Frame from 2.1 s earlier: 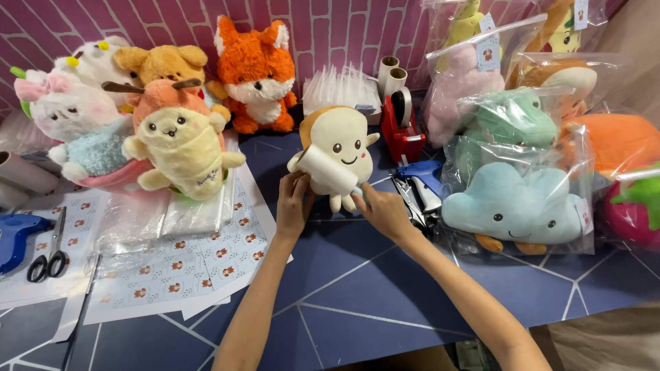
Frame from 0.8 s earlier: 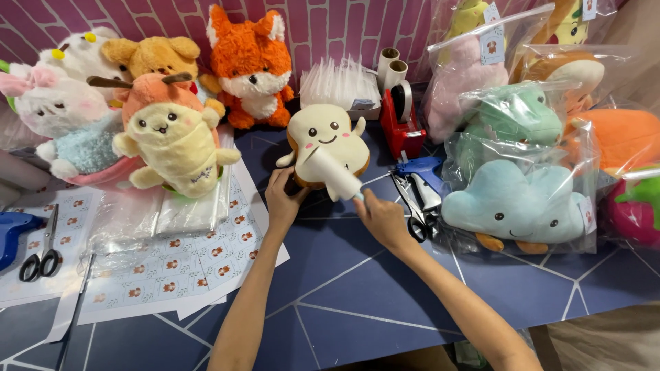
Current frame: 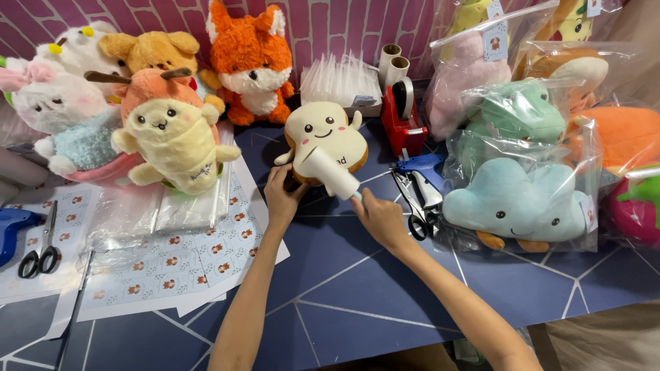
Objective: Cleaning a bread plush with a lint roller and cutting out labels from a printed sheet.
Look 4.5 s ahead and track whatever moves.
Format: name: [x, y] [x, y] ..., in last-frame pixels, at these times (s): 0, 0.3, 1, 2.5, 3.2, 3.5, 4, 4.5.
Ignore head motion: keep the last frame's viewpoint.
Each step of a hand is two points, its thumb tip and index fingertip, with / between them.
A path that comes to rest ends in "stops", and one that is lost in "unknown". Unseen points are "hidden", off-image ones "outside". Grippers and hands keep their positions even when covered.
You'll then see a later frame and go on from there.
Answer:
lint roller with blue handle: [336, 175] [345, 170] [374, 150] [353, 160] [372, 143] [371, 144] [358, 148] [352, 153]
right hand: [352, 201]/[363, 197] [358, 197]/[367, 197] [379, 181]/[384, 186] [366, 187]/[370, 186] [376, 174]/[375, 184] [378, 174]/[373, 187] [366, 178]/[369, 187] [363, 180]/[367, 185]

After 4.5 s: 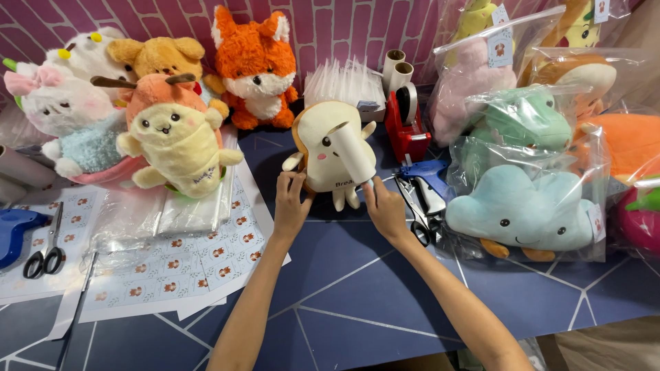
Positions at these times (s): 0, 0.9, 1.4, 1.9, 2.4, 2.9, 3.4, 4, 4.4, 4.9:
lint roller with blue handle: [355, 158] [366, 137] [366, 129] [370, 129] [367, 130] [370, 131] [356, 135] [326, 147] [319, 148] [325, 141]
left hand: [311, 191]/[305, 179] [312, 191]/[306, 179] [313, 191]/[307, 177] [312, 192]/[308, 178] [311, 191]/[307, 177] [312, 191]/[307, 168] [318, 189]/[304, 164] [316, 187]/[303, 172] stops
right hand: [365, 185]/[370, 190] [371, 167]/[369, 182] [370, 159]/[367, 174] [373, 158]/[369, 178] [370, 160]/[366, 177] [374, 159]/[370, 180] [359, 164]/[360, 182] [339, 175]/[350, 177] [335, 176]/[348, 169] [338, 171]/[348, 169]

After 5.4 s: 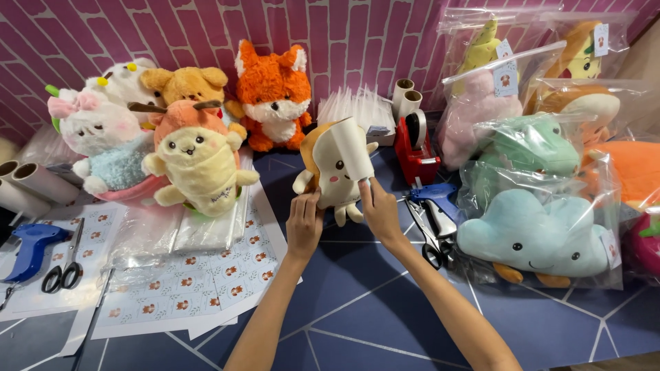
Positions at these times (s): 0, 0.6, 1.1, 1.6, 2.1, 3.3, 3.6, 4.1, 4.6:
lint roller with blue handle: [354, 155] [345, 166] [343, 164] [334, 171] [344, 163] [330, 186] [358, 175] [334, 193] [336, 192]
left hand: [321, 203]/[319, 194] [319, 202]/[318, 191] [320, 204]/[315, 192] [321, 204]/[316, 189] [321, 206]/[315, 196] [323, 202]/[310, 187] [320, 205]/[312, 187] [323, 202]/[307, 191] [320, 199]/[304, 188]
right hand: [360, 183]/[360, 193] [354, 194]/[362, 196] [353, 191]/[359, 200] [347, 198]/[355, 198] [354, 191]/[359, 194] [343, 207]/[352, 211] [364, 203]/[371, 213] [351, 216]/[362, 215] [352, 214]/[362, 213]

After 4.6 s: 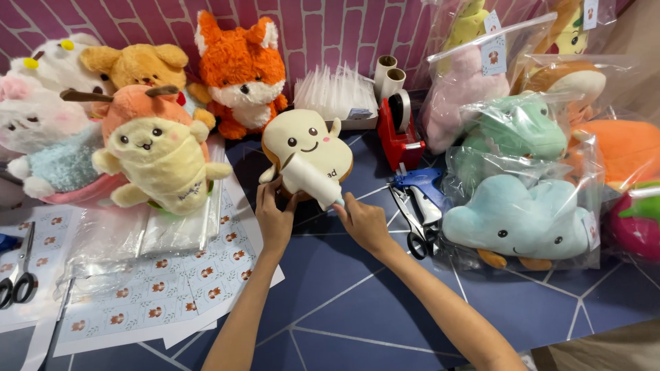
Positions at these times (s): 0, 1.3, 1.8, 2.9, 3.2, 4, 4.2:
lint roller with blue handle: [316, 183] [324, 177] [346, 161] [327, 176] [349, 162] [324, 179] [338, 170]
left hand: [298, 192]/[281, 181] [302, 193]/[282, 178] [305, 195]/[285, 180] [299, 198]/[289, 193] [300, 200]/[293, 191] [297, 199]/[288, 186] [297, 199]/[287, 184]
right hand: [333, 207]/[345, 205] [338, 203]/[350, 203] [352, 193]/[358, 195] [338, 206]/[348, 200] [354, 194]/[358, 195] [340, 206]/[350, 204] [346, 201]/[358, 202]

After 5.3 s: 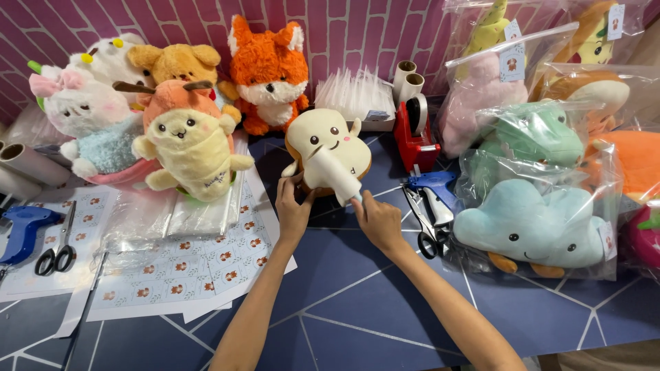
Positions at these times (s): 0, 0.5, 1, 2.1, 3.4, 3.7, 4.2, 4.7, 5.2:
lint roller with blue handle: [337, 176] [342, 174] [342, 174] [355, 165] [356, 165] [330, 182] [336, 176] [353, 161] [365, 156]
right hand: [352, 202]/[364, 199] [353, 199]/[364, 198] [354, 199]/[365, 195] [360, 195]/[371, 197] [363, 193]/[368, 202] [346, 206]/[356, 205] [349, 201]/[355, 204] [361, 190]/[366, 199] [369, 186]/[369, 199]

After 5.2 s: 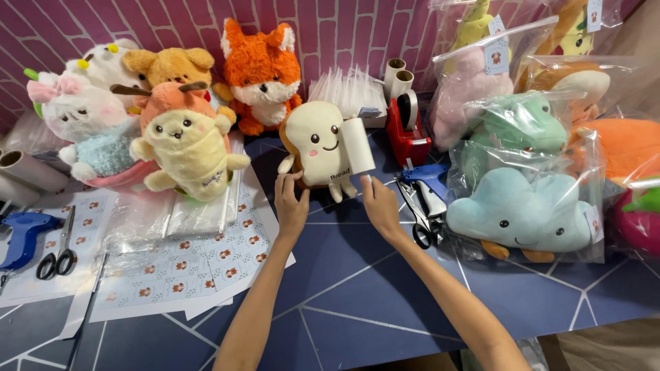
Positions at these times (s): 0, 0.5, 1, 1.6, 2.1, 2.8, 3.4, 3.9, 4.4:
bread slice plush: [319, 145] [320, 146] [322, 147] [320, 144] [321, 144] [326, 144] [330, 147] [330, 146] [339, 123]
lint roller with blue handle: [359, 150] [387, 147] [388, 152] [381, 150] [385, 146] [380, 136] stops
left hand: [306, 188]/[302, 176] [306, 188]/[300, 177] [305, 187]/[297, 173] [305, 183]/[295, 168] [304, 182]/[294, 167] [301, 184]/[296, 172] [306, 188]/[299, 180] [308, 182]/[299, 175] [316, 157]/[308, 151]
right hand: [363, 178]/[364, 192] [392, 188]/[387, 197] [388, 176]/[398, 186] [386, 176]/[398, 170] [391, 175]/[398, 174] [362, 152]/[361, 138] [368, 161]/[367, 149] [366, 161]/[367, 150] [374, 140]/[376, 130]

